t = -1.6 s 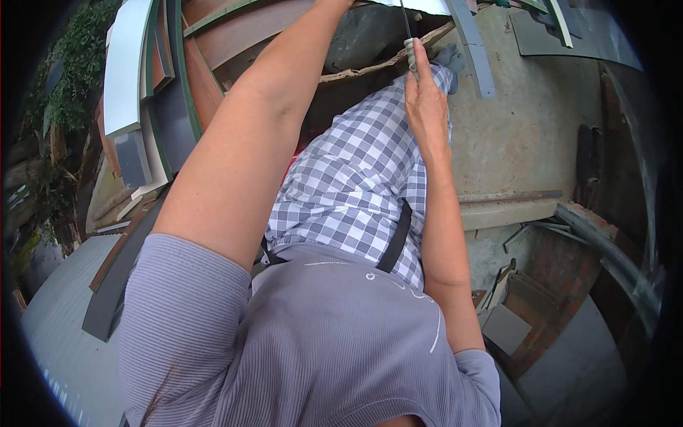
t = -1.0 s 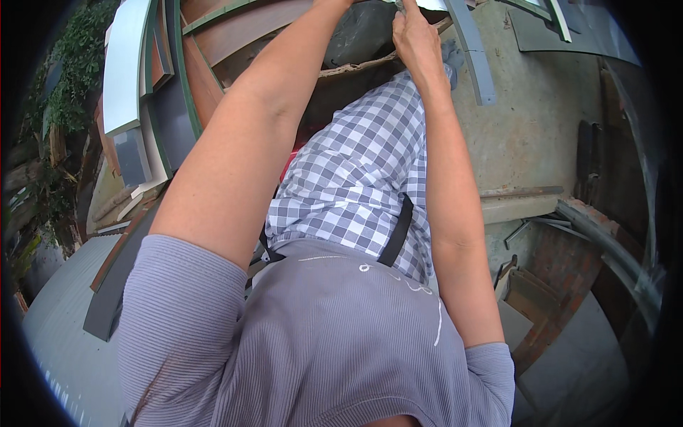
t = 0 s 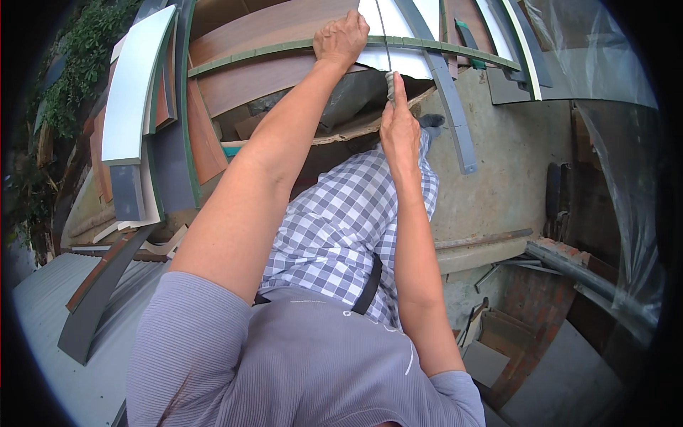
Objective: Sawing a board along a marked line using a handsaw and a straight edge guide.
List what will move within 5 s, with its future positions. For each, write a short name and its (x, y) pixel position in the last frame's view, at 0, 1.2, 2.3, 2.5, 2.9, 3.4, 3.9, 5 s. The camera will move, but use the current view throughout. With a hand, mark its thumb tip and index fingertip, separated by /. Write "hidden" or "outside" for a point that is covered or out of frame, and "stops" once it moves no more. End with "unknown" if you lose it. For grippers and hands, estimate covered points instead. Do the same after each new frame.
small handsaw with a thin blade and wrapped handle: (388, 61) (388, 97) (384, 63) (384, 84) (384, 51) (384, 36) (385, 66) (387, 88)
right hand: (390, 107)/(400, 78) (379, 146)/(396, 113) (384, 114)/(396, 81) (384, 138)/(397, 103) (386, 101)/(397, 70) (388, 83)/(399, 53) (389, 119)/(402, 86) (389, 143)/(401, 110)

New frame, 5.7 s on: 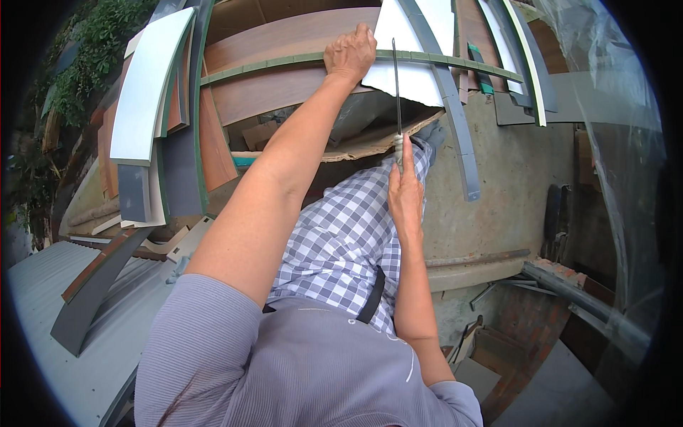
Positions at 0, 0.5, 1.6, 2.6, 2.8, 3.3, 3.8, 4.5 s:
small handsaw with a thin blade and wrapped handle: (398, 113) (396, 68) (401, 88) (396, 79) (399, 123) (405, 98) (426, 86) (408, 95)
right hand: (395, 164)/(408, 132) (398, 120)/(409, 88) (400, 141)/(412, 108) (397, 132)/(409, 98) (395, 177)/(410, 143) (407, 150)/(417, 119) (423, 137)/(441, 109) (408, 146)/(420, 117)

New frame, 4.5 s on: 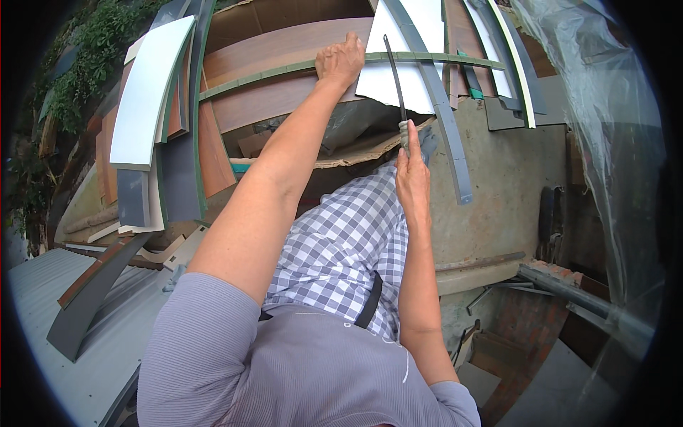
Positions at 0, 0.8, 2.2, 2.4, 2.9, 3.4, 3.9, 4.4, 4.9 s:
small handsaw with a thin blade and wrapped handle: (401, 102) (401, 108) (395, 88) (401, 110) (393, 65) (398, 111) (392, 63) (398, 107) (399, 84)
right hand: (402, 153)/(413, 124) (405, 154)/(414, 124) (402, 137)/(409, 107) (403, 161)/(411, 130) (400, 107)/(402, 80) (400, 164)/(408, 131) (399, 109)/(402, 82) (398, 158)/(409, 128) (404, 130)/(410, 100)

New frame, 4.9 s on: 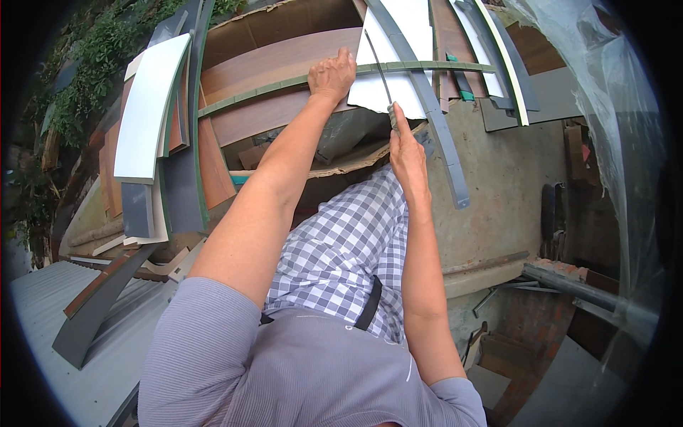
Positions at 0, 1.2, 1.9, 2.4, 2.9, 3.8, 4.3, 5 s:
small handsaw with a thin blade and wrapped handle: (386, 91) (390, 126) (381, 92) (390, 127) (382, 133) (405, 141) (392, 138) (389, 108)
left hand: (349, 59)/(342, 59) (347, 58)/(341, 58) (347, 58)/(341, 58) (348, 58)/(341, 59) (339, 60)/(335, 52) (373, 78)/(367, 68) (380, 73)/(372, 72) (379, 73)/(372, 74)
right hand: (393, 135)/(398, 106) (395, 178)/(402, 148) (387, 135)/(392, 106) (391, 176)/(401, 145) (377, 175)/(394, 147) (397, 195)/(419, 169) (389, 187)/(404, 158) (387, 156)/(399, 126)

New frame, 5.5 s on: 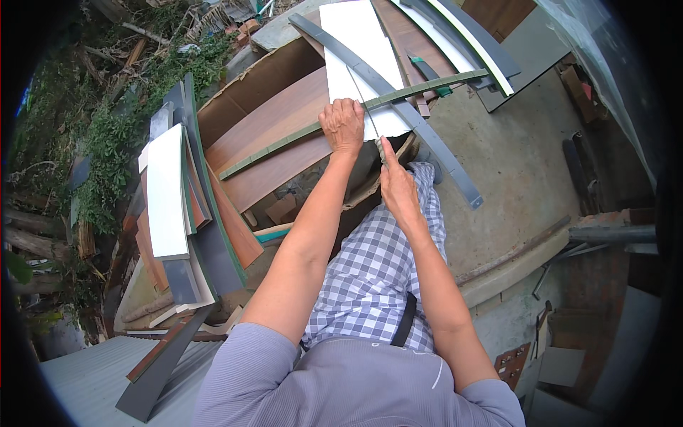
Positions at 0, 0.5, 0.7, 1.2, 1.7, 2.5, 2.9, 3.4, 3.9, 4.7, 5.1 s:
small handsaw with a thin blade and wrapped handle: (374, 126) (376, 133) (371, 120) (371, 119) (383, 149) (375, 129) (386, 162) (381, 153) (371, 125) (377, 143) (368, 118)
right hand: (385, 171)/(387, 140) (386, 178)/(389, 145) (382, 163)/(383, 132) (385, 163)/(386, 132) (397, 198)/(399, 165) (391, 178)/(392, 146) (397, 209)/(401, 176) (395, 203)/(396, 170) (386, 173)/(387, 140) (388, 193)/(392, 159) (381, 161)/(383, 129)

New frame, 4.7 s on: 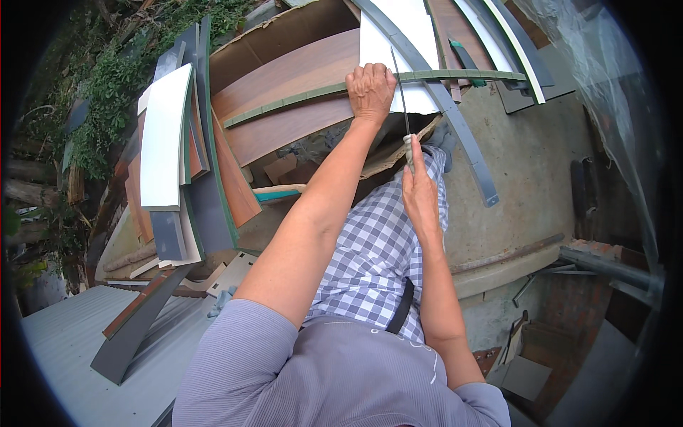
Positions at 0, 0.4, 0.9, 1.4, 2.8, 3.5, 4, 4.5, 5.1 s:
small handsaw with a thin blade and wrapped handle: (406, 117) (402, 90) (405, 106) (407, 137) (390, 134) (387, 114) (387, 97) (388, 121) (389, 133)
left hand: (388, 72)/(383, 72) (388, 73)/(383, 72) (387, 72)/(383, 71) (386, 71)/(383, 70) (371, 74)/(362, 76) stops
right hand: (407, 172)/(418, 137) (406, 137)/(415, 105) (410, 161)/(418, 126) (409, 192)/(420, 157) (391, 192)/(402, 159) (393, 165)/(400, 133) (394, 146)/(398, 113) (396, 174)/(402, 140) (397, 188)/(404, 153)

